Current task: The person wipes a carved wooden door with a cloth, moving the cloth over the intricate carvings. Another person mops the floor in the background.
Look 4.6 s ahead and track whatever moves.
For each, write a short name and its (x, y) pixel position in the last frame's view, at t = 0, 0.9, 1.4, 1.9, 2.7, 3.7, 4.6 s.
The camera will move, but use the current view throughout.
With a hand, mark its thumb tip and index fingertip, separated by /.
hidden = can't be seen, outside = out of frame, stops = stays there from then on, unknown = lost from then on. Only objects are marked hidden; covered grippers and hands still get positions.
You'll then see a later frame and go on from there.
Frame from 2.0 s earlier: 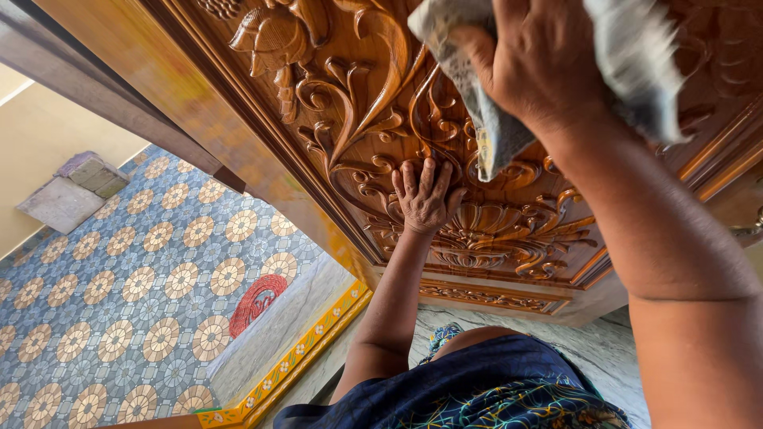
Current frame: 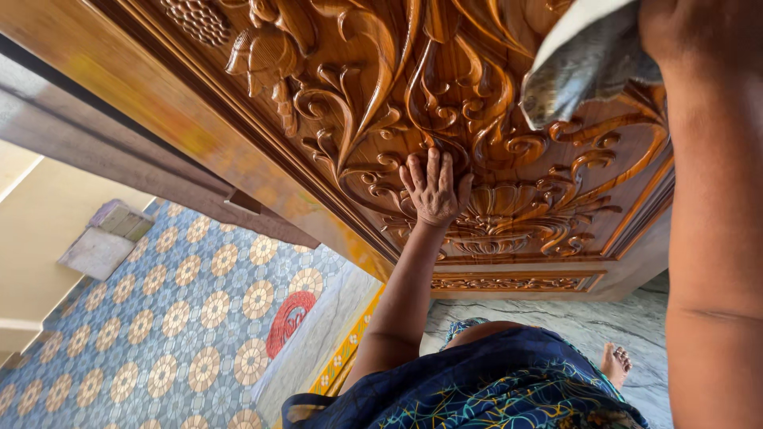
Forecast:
grey patterned cleaning cloth: (590, 62) (574, 169) (498, 136) (502, 35) (492, 162) (464, 179) (382, 84)
left hand: (467, 173)/(446, 152) (473, 174)/(455, 152) (501, 219)/(498, 181) (447, 20)/outside (462, 186)/(440, 164) (441, 189)/(418, 167) (311, 44)/(286, 18)
right hand: outside (508, 163)/(569, 130) (446, 158)/(445, 117) (541, 22)/outside (497, 181)/(505, 144) (477, 190)/(494, 152) (428, 46)/outside

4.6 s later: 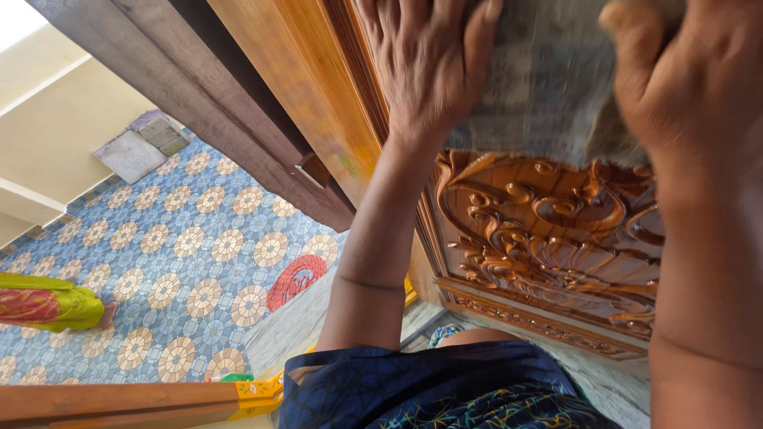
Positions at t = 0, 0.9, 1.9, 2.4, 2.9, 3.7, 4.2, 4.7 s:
grey patterned cleaning cloth: (548, 83) (506, 184) (541, 214) (642, 96) (724, 72) (712, 235) (643, 271) (639, 253)
left hand: (487, 17)/outside (466, 177)/(449, 155) (507, 213)/(488, 189) (609, 78)/(580, 18) unknown
right hand: (629, 53)/outside (507, 189)/(527, 148) (558, 221)/(597, 211) (705, 102)/outside outside outside (658, 284)/(728, 282) (666, 259)/outside

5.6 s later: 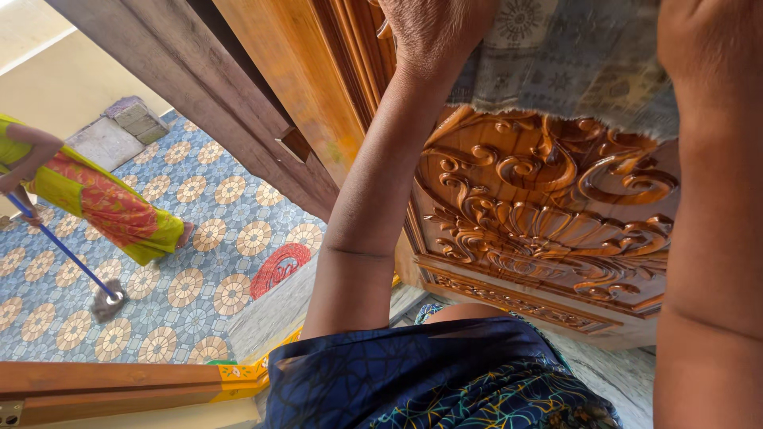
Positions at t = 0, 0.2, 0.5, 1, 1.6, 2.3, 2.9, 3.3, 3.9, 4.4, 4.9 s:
grey patterned cleaning cloth: (566, 60) (533, 67) (489, 134) (457, 184) (459, 215) (515, 184) (652, 57) (689, 43) (634, 187) (592, 224) (671, 199)
right hand: outside/(696, 12) (624, 9)/outside (495, 110)/(530, 41) (460, 181)/(466, 156) (465, 210)/(467, 187) (545, 184)/(592, 156) (748, 38)/outside unknown

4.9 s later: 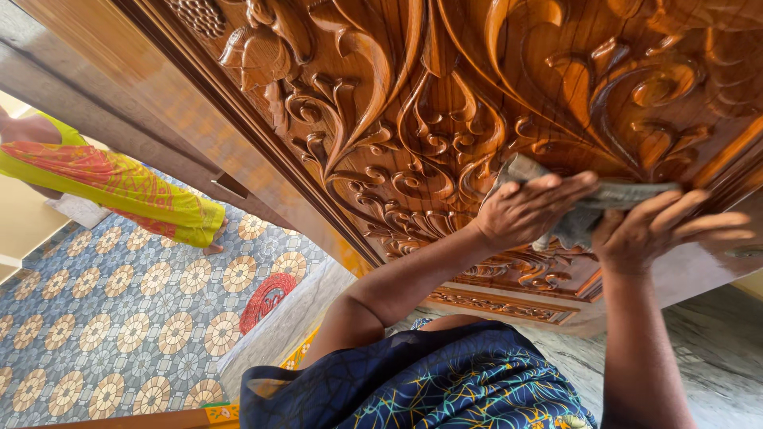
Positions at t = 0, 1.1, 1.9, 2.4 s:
grey patterned cleaning cloth: (578, 209) (508, 102) (450, 219) (456, 237)
left hand: (561, 204)/(588, 182) (483, 56)/(498, 4) (443, 209)/(442, 194) (447, 244)/(445, 225)
right hand: (613, 210)/(676, 185) (565, 41)/outside (457, 216)/(469, 192) (460, 244)/(465, 223)

